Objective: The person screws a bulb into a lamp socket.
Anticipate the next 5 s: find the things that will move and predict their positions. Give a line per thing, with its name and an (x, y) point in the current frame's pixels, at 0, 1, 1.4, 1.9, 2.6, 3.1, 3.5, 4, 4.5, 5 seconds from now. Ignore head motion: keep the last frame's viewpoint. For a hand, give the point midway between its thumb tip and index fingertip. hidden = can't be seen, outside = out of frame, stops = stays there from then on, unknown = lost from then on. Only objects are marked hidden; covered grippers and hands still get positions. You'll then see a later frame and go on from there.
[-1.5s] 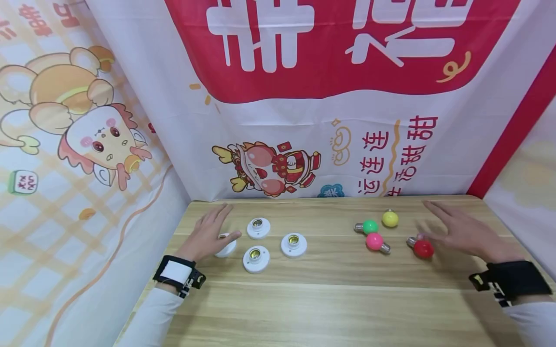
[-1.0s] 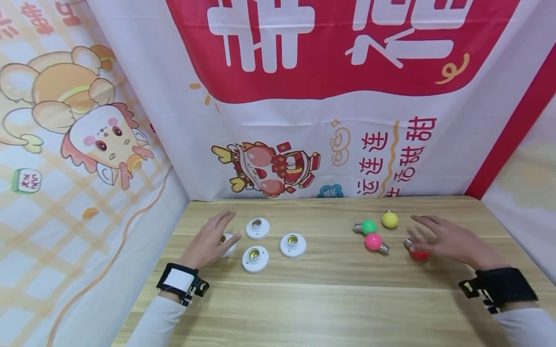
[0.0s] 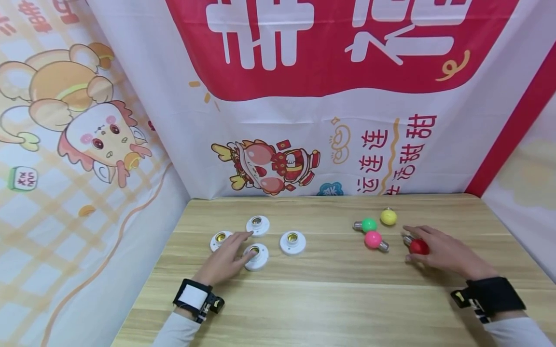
red light bulb: (418, 247) (419, 246) (418, 243) (416, 239) (402, 232) (390, 229) (382, 229) (368, 234) (356, 235) (348, 235)
white lamp socket: (256, 256) (256, 256) (255, 257) (255, 258) (252, 251) (258, 245) (267, 244) (277, 247) (288, 249) (299, 254)
left hand: (250, 243) (256, 258) (256, 258) (255, 259) (253, 251) (256, 245) (266, 245) (277, 248) (287, 251) (299, 256)
right hand: (400, 242) (404, 244) (402, 242) (401, 237) (390, 232) (379, 230) (370, 230) (355, 235) (345, 235) (336, 237)

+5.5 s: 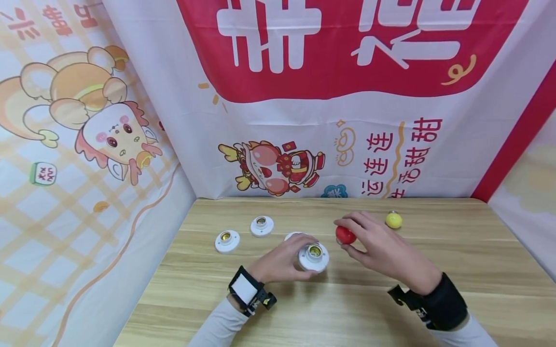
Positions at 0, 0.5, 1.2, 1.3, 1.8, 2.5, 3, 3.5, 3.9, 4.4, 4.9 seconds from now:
red light bulb: (345, 234) (339, 239) (334, 245) stops
white lamp socket: (314, 256) (321, 258) (325, 261) stops
left hand: (313, 259) (321, 259) (327, 259) (328, 259) stops
right hand: (333, 237) (329, 242) (324, 248) stops

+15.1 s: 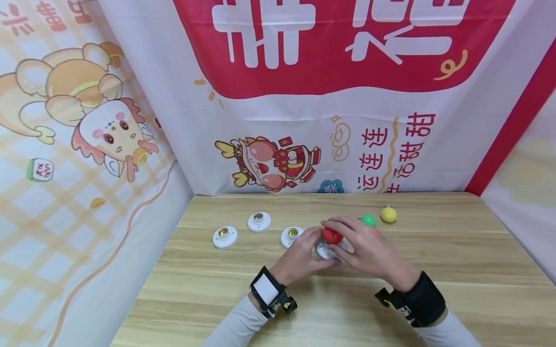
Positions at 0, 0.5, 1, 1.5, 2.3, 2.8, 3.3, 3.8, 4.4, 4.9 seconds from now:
red light bulb: (332, 235) (346, 232) (363, 232) (373, 238) (379, 243) stops
white lamp socket: (328, 249) (339, 245) (356, 245) (367, 249) (374, 256) stops
left hand: (333, 244) (340, 242) (349, 243) (359, 250) (362, 256) (357, 253) (325, 244) (294, 233) (292, 238) (291, 238)
right hand: (322, 237) (336, 233) (352, 234) (364, 239) (370, 245) (378, 233) (378, 224) stops

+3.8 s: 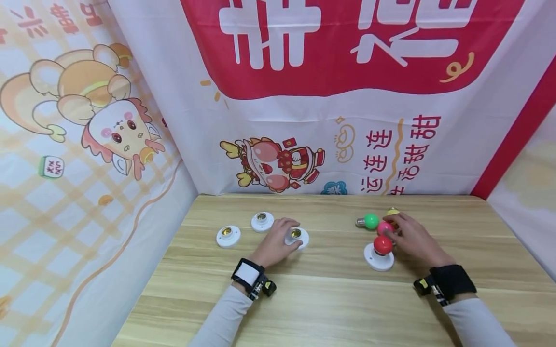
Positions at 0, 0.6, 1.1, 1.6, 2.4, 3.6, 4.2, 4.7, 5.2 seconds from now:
white lamp socket: (297, 238) (297, 238) (296, 238) (297, 239) (309, 244) (328, 247) stops
pink light bulb: (385, 228) (385, 229) (386, 228) (387, 223) (372, 214) (340, 227) (334, 233) stops
left hand: (297, 233) (294, 238) (294, 239) (295, 240) (308, 245) (327, 248) stops
right hand: (379, 225) (379, 226) (381, 226) (377, 219) (362, 217) (334, 230) (328, 236) stops

